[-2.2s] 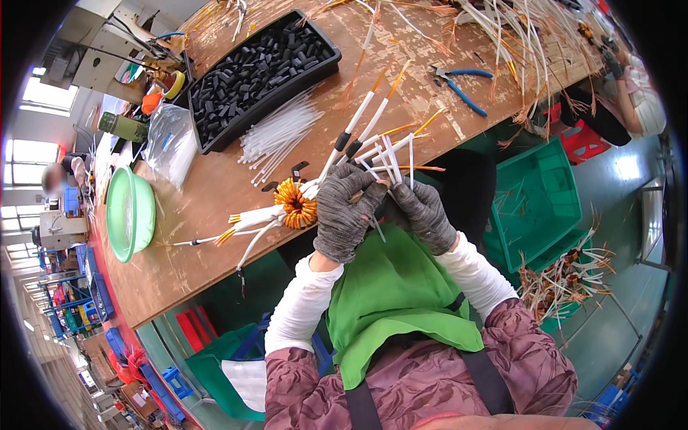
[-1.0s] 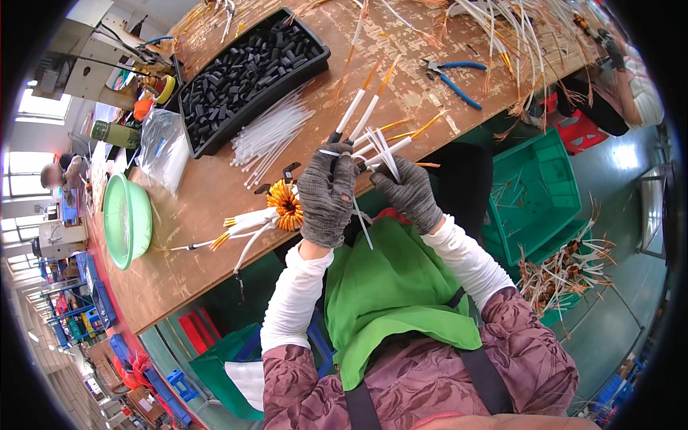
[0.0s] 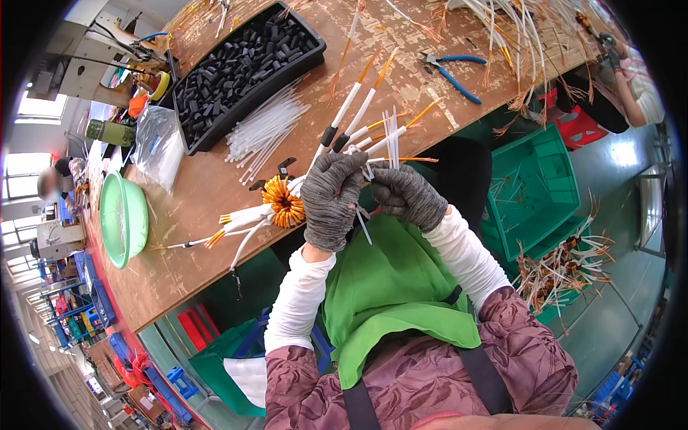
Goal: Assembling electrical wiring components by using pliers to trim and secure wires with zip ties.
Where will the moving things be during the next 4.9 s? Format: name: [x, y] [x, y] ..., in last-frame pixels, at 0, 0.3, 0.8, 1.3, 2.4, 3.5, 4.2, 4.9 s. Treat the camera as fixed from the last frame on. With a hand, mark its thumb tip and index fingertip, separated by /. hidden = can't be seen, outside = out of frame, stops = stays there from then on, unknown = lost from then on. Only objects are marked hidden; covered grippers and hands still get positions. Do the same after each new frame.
copper toroidal coil with white sleeved leads: [286, 201] [286, 201] [287, 202] [273, 203] [299, 178] [283, 198] [302, 167] [278, 194]
handful of white zip ties: [392, 145] [391, 145] [394, 167] [368, 216] hidden [364, 96] [376, 80] [383, 106]
left hand: [360, 173]/[365, 157] [359, 173]/[363, 158] [369, 194]/[377, 180] [356, 179]/[361, 160] [298, 200]/[275, 182] [338, 161]/[330, 155] [345, 158]/[329, 163] [325, 165]/[316, 163]
right hand: [380, 170]/[371, 175] [380, 170]/[370, 174] [378, 194]/[370, 188] [371, 231]/[372, 227] [392, 123]/[388, 112] [367, 117]/[356, 100] [387, 110]/[378, 103] [400, 141]/[384, 129]

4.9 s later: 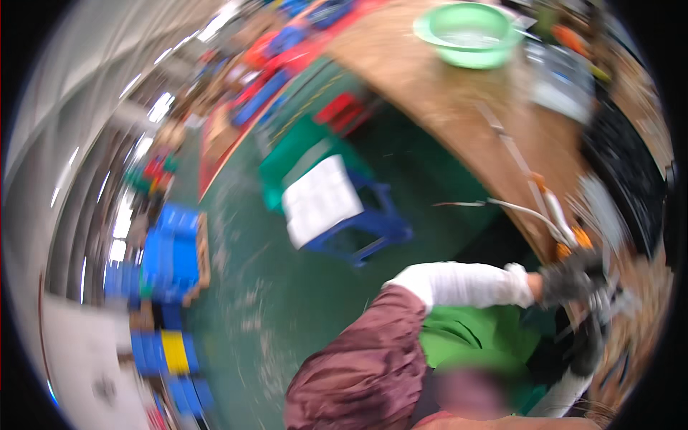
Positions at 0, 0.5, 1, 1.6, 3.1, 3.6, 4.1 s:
copper toroidal coil with white sleeved leads: [575, 243] [587, 258] [570, 232] [574, 240] [579, 244] [593, 258] [577, 240]
handful of white zip ties: [613, 303] [618, 324] [611, 289] [609, 293] [597, 321] [616, 321] [623, 293]
left hand: [600, 285]/[601, 278] [589, 249]/[591, 246] [599, 260]/[601, 255] [581, 288]/[592, 286] [592, 283]/[606, 279] [610, 291]/[615, 285] [619, 274]/[622, 271]
right hand: [591, 322]/[596, 304] [610, 322]/[605, 315] [601, 295]/[598, 281] [597, 296]/[588, 295] [583, 325]/[573, 325] [610, 325]/[597, 315] [610, 297]/[606, 288]

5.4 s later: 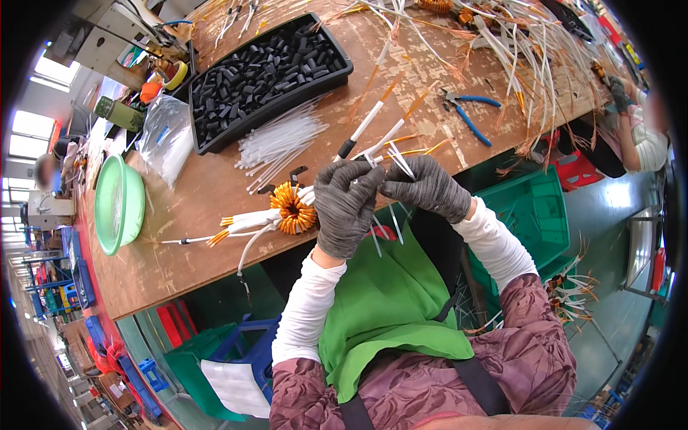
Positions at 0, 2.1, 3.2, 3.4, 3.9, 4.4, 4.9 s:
handful of white zip ties: [400, 162] [362, 138] [366, 145] [368, 143] [369, 149] [361, 209] [382, 108]
left hand: [377, 186]/[383, 171] [303, 158]/[310, 150] [328, 167]/[321, 156] [326, 168]/[319, 156] [338, 170]/[333, 160] [348, 179]/[348, 166] [311, 179]/[308, 164]
right hand: [386, 190]/[383, 185] [357, 165]/[351, 169] [361, 169]/[356, 174] [361, 169]/[357, 176] [360, 174]/[355, 175] [355, 222]/[345, 209] [369, 136]/[363, 139]

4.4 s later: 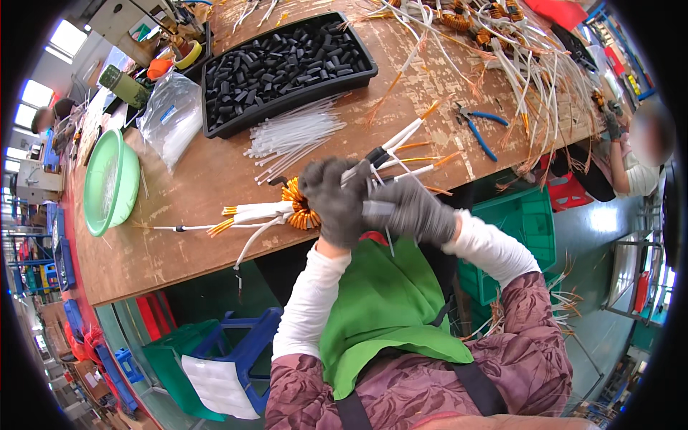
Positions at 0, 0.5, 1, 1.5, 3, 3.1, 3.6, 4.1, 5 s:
copper toroidal coil with white sleeved leads: [300, 203] [312, 191] [294, 200] [313, 202] [297, 202] [289, 201] [302, 200] [309, 200] [302, 198]
handful of white zip ties: [378, 207] [406, 113] [382, 136] [382, 102] hidden hidden hidden hidden hidden
left hand: [367, 178]/[370, 165] [330, 174]/[328, 158] [371, 161]/[365, 144] [307, 130]/[304, 128] [356, 166]/[365, 151] [358, 164]/[363, 148] [368, 159]/[368, 148] [390, 186]/[400, 167] [394, 190]/[415, 170]
right hand: [372, 220]/[362, 207] [392, 138]/[383, 140] [386, 169]/[382, 164] [392, 140]/[373, 152] [390, 155]/[377, 169] [389, 156]/[376, 170] [392, 157]/[377, 168] [395, 192]/[385, 185] [471, 128]/[483, 110]

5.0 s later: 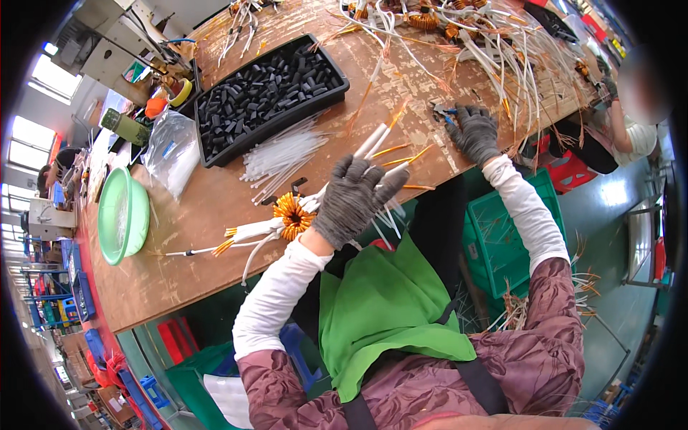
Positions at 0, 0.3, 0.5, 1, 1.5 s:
copper toroidal coil with white sleeved leads: [294, 215] [285, 212] [288, 201] stops
blue-handled cutting pliers: [448, 116] [469, 113] [451, 131] [391, 156] [385, 159]
left hand: [378, 197]/[394, 175] [377, 169]/[372, 162] [346, 129]/[352, 146] [344, 129]/[354, 147] [340, 128]/[352, 151]
right hand: [452, 126]/[462, 105] [468, 113]/[472, 110] [447, 145]/[447, 136] [410, 155]/[395, 131] [409, 154]/[397, 140]

